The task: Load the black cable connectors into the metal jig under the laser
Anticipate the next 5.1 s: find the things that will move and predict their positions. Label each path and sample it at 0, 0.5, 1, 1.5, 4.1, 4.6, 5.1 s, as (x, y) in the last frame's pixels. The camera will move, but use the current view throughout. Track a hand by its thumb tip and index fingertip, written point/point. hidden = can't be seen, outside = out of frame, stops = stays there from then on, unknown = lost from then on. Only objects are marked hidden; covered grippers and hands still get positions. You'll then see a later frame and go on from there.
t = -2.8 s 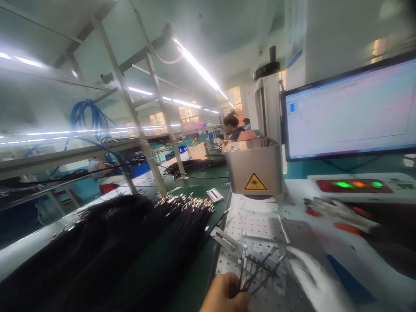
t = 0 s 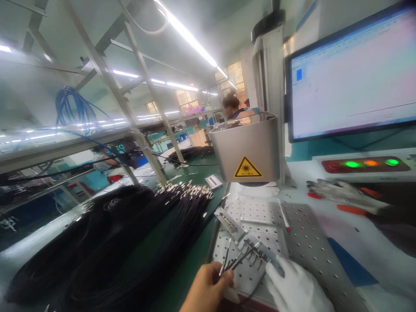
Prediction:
bunch of black cables with metal connectors: (233, 263) (240, 272) (247, 278) (246, 278) (251, 255) (256, 256) (255, 256)
left hand: (235, 272)/(228, 286) (235, 285)/(225, 292) (240, 298)/(231, 299) (242, 294)/(235, 296) (250, 265)/(240, 264) (249, 268)/(244, 266) (251, 272)/(244, 264)

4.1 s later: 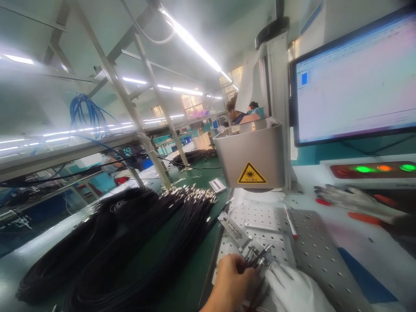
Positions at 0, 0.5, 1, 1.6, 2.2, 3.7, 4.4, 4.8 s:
bunch of black cables with metal connectors: (257, 263) (261, 264) (260, 264) (245, 269) (245, 269) (250, 266) (248, 260) (248, 261)
left hand: (255, 273)/(245, 271) (254, 276)/(249, 273) (257, 281)/(249, 271) (242, 256)/(238, 265) (238, 266)/(237, 274) (247, 277)/(241, 278) (257, 269)/(246, 275) (250, 272)/(246, 275)

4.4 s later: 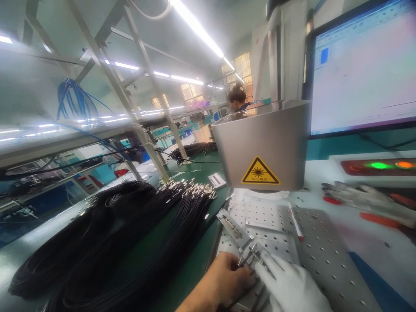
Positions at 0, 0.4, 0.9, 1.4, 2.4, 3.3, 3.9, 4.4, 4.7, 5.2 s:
bunch of black cables with metal connectors: (248, 263) (248, 262) (251, 267) (253, 266) (247, 260) (240, 274) (246, 269) (249, 273) (253, 277) (257, 276)
left hand: (257, 274)/(246, 279) (249, 275)/(245, 278) (249, 277)/(242, 283) (249, 274)/(242, 280) (239, 268)/(236, 273) (223, 289)/(225, 286) (233, 266)/(239, 265) (237, 275)/(242, 270) (244, 280)/(250, 268) (243, 277)/(248, 266)
right hand: (281, 293)/(258, 266) (278, 290)/(255, 266) (281, 288)/(259, 266) (280, 287)/(260, 264) (282, 282)/(257, 262) (276, 293)/(251, 258) (277, 282)/(252, 258) unknown

